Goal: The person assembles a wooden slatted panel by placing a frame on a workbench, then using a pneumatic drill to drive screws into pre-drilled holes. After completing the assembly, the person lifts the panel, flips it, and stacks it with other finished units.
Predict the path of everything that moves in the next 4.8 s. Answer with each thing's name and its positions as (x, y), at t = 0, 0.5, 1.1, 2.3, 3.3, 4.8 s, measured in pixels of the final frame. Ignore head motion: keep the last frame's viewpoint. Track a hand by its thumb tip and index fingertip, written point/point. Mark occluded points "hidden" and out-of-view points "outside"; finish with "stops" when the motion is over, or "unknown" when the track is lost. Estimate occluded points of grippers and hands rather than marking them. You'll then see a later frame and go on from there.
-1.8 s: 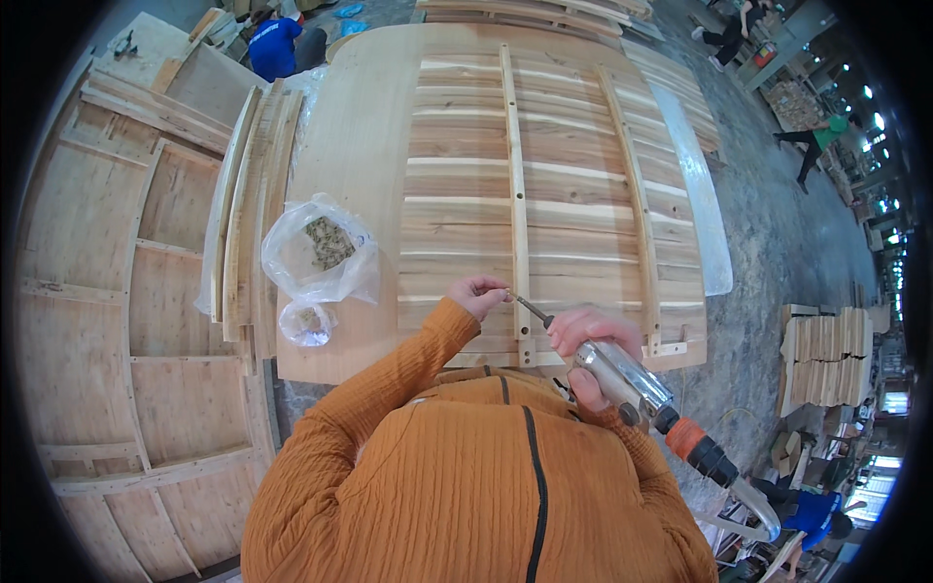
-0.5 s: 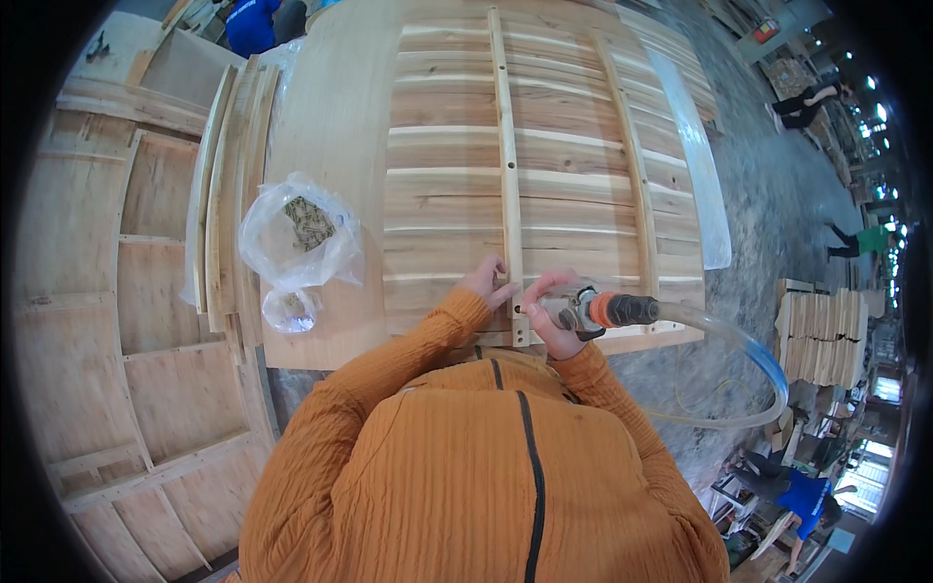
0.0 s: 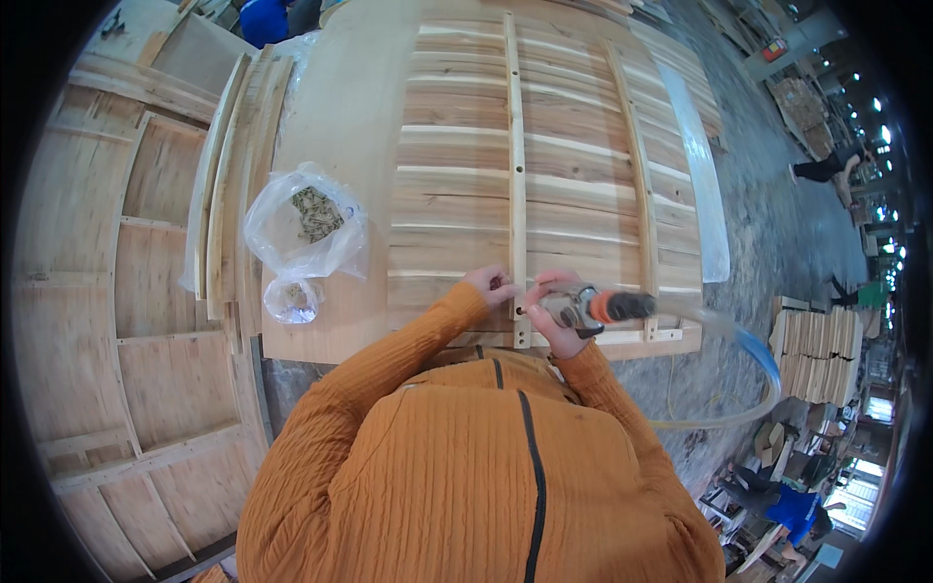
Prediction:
silver pneumatic drill with air hose: (574, 308) (603, 339) (618, 341) (632, 341) (772, 333) (693, 169)
handful of small screws: hidden (470, 296) (445, 313) hidden (625, 244) (611, 245)
left hand: (515, 288)/(502, 287) (476, 277)/(480, 280) (453, 285)/(463, 279) (331, 217)/(328, 213) (624, 242)/(624, 235) (619, 229)/(614, 224)
right hand: (531, 310)/(543, 281) (545, 337)/(560, 288) (566, 334)/(586, 284) (581, 331)/(605, 290) (747, 321)/(761, 290) (670, 163)/(676, 155)

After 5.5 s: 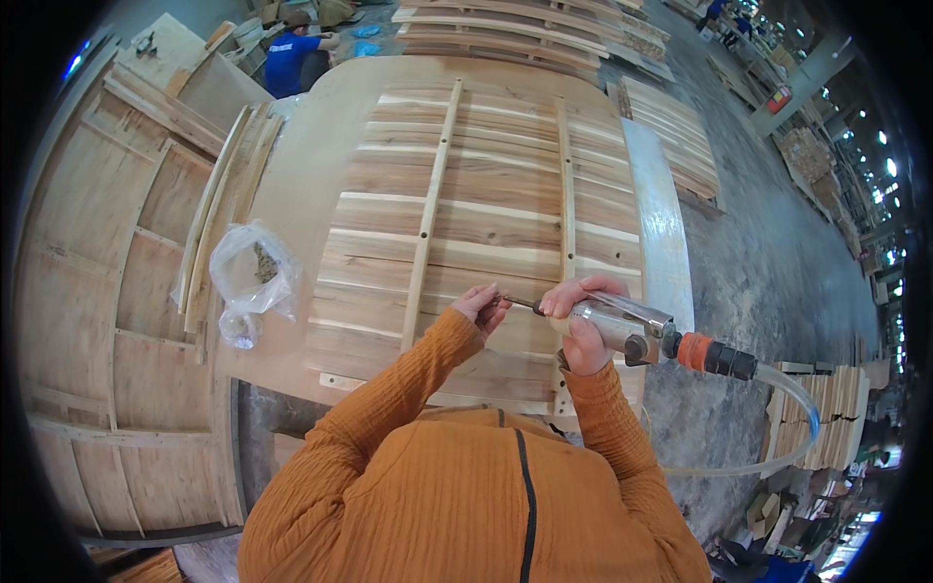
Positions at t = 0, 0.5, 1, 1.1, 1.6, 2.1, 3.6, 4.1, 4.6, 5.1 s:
silver pneumatic drill with air hose: (624, 326) (492, 360) (442, 378) (438, 384) (460, 414) (528, 426) (685, 371) (692, 289) (652, 233) (614, 102)
handful of small screws: (490, 308) (404, 324) hidden hidden hidden hidden hidden hidden hidden hidden
left hand: (492, 285)/(493, 291) (400, 302)/(407, 306) (285, 279)/(288, 276) (270, 268)/(272, 265) (277, 264)/(274, 261) (277, 265)/(272, 263) (520, 267)/(521, 265) (539, 251)/(541, 250) (551, 235)/(552, 229) (567, 168)/(567, 157)
right hand: (573, 319)/(587, 279) (441, 353)/(459, 301) (413, 358)/(436, 298) (413, 366)/(437, 306) (432, 391)/(466, 337) (492, 403)/(526, 353) (649, 346)/(671, 307) (658, 275)/(668, 248) (619, 216)/(628, 197) (588, 104)/(593, 98)

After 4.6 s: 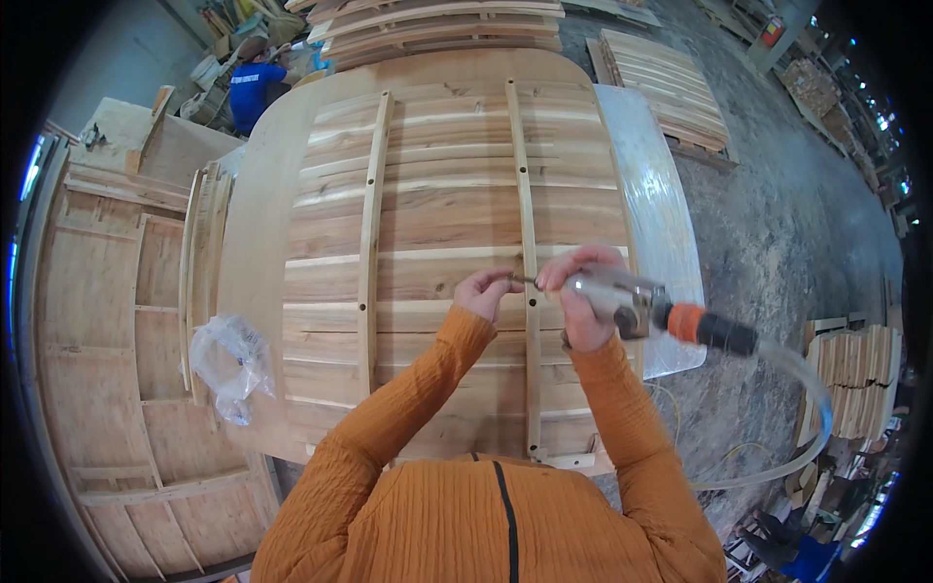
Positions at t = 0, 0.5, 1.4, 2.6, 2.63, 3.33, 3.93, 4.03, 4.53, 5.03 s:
silver pneumatic drill with air hose: (615, 300) (561, 87) (537, 100) (437, 531) (426, 535) (281, 566) (287, 550) (280, 545) (310, 532) (394, 527)
left hand: (506, 279)/(510, 267) (526, 178)/(527, 161) (497, 312)/(495, 312) (379, 374)/(383, 386) (370, 380)/(376, 391) (228, 343)/(234, 338) (252, 329)/(250, 325) (256, 330)/(254, 324) (256, 331)/(257, 323) (330, 307)/(332, 296)
right hand: (564, 283)/(579, 248) (524, 99)/(531, 88) (515, 112)/(522, 111) (390, 514)/(397, 468) (381, 518)/(385, 474) (265, 543)/(251, 515) (269, 526)/(271, 499) (264, 519)/(262, 493) (276, 505)/(283, 478) (350, 521)/(359, 501)

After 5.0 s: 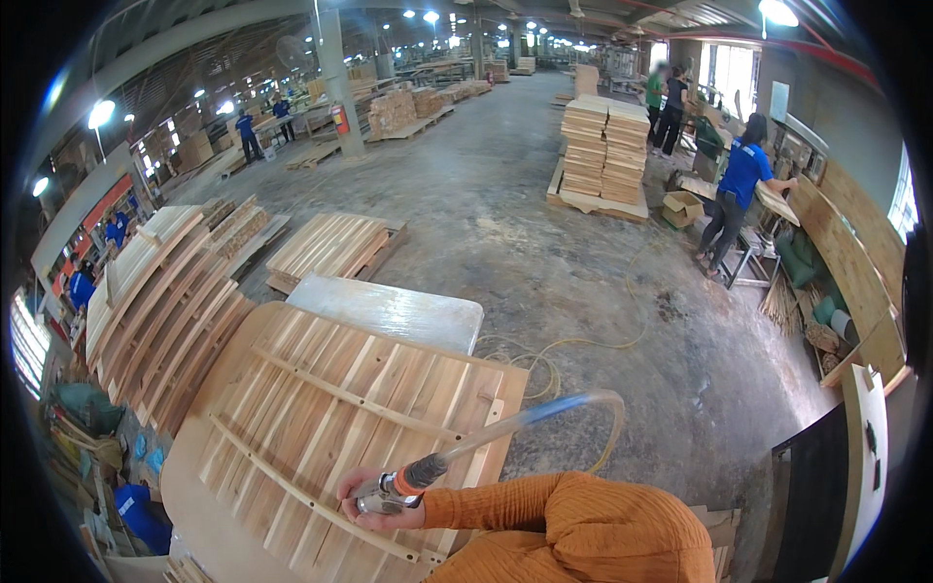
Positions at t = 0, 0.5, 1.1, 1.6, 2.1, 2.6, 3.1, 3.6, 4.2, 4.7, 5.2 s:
silver pneumatic drill with air hose: (382, 497) (438, 393) (404, 335) (383, 342) (383, 350) (322, 324) (226, 294) (218, 296) (220, 304) (335, 315) (406, 391)
handful of small screws: hidden hidden (371, 443) (376, 447) hidden hidden hidden hidden hidden hidden (397, 473)
left hand: (289, 509)/(287, 508) (361, 460)/(364, 462) (359, 426)/(359, 423) (364, 434)/(362, 430) (367, 435)/(366, 430) (331, 397)/(318, 385) (259, 347)/(249, 342) (260, 345)/(251, 339) (265, 358)/(254, 356) (323, 395)/(318, 401) (388, 469)/(387, 469)
right hand: (364, 522)/(345, 498) (405, 419)/(400, 413) (384, 359)/(374, 341) (367, 367)/(355, 350) (367, 377)/(356, 360) (304, 346)/(296, 332) (216, 310)/(215, 303) (214, 312)/(215, 310) (217, 320)/(216, 316) (325, 335)/(318, 323) (397, 421)/(377, 409)

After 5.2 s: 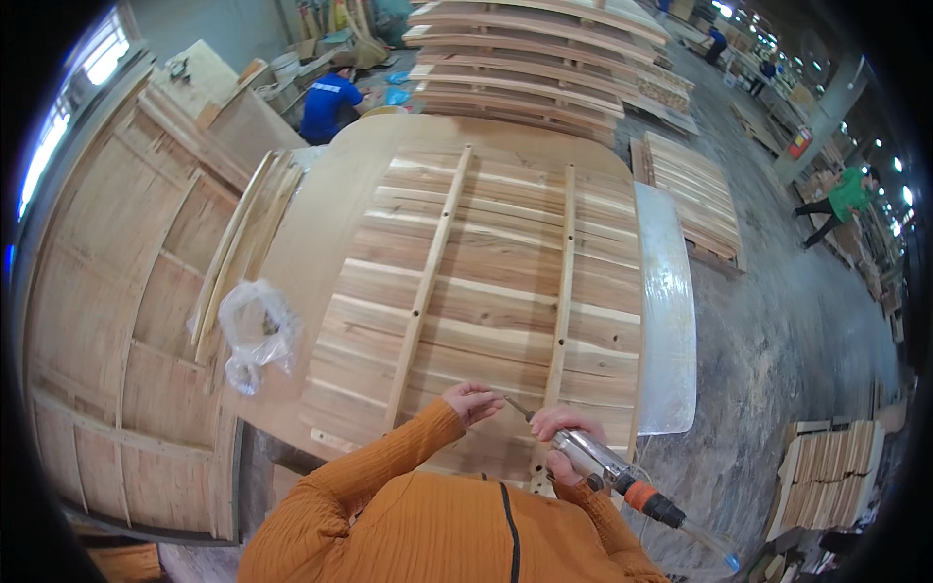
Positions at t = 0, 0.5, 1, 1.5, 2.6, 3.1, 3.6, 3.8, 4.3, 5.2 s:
silver pneumatic drill with air hose: (590, 459) (455, 510) (306, 481) (288, 468) (325, 465) (349, 491) (348, 451) (357, 432) (430, 297) (428, 274)
handful of small screws: (487, 402) (396, 424) (320, 410) hidden hidden hidden hidden hidden hidden (370, 384)
left hand: (488, 393)/(488, 388) (397, 409)/(400, 406) (318, 396)/(322, 392) (296, 361)/(304, 363) (276, 328)/(278, 324) (317, 324)/(322, 319) (383, 358)/(390, 353) (384, 358)/(392, 352) (413, 325)/(430, 312) (376, 367)/(378, 373)
right hand: (548, 453)/(560, 422) (418, 502)/(423, 468) (287, 479)/(293, 436) (279, 458)/(285, 416) (308, 443)/(324, 407) (331, 468)/(359, 435) (328, 425)/(348, 396) (337, 408)/(356, 380) (397, 284)/(417, 265) (402, 273)/(408, 270)

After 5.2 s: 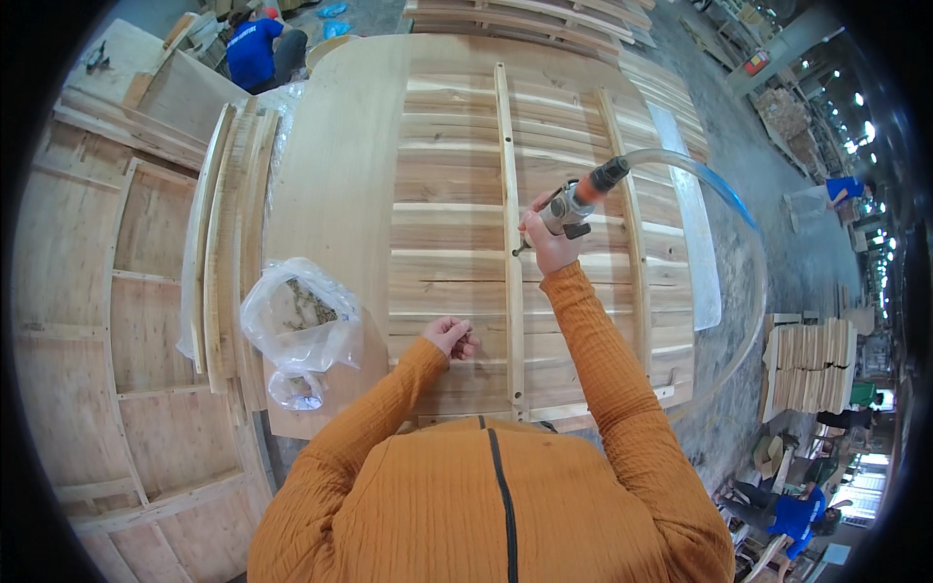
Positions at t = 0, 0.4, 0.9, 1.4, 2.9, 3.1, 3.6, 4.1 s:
silver pneumatic drill with air hose: (564, 211) (564, 216) (575, 407) (557, 419) (675, 446) (702, 438) (729, 417) (736, 422)
handful of small screws: (464, 343) (455, 360) (438, 354) hidden hidden hidden hidden hidden
left hand: (467, 322)/(468, 328) (463, 344)/(462, 342) (439, 331)/(446, 337) (423, 354)/(433, 352) (438, 295)/(438, 285) (511, 307)/(510, 301) (539, 344)/(537, 338) (548, 392)/(548, 386)
right hand: (528, 213)/(534, 208) (531, 218)/(541, 197) (524, 409)/(530, 357) (509, 421)/(513, 368) (635, 449)/(654, 411) (666, 436)/(682, 399) (696, 406)/(721, 367) (712, 415)/(732, 374)

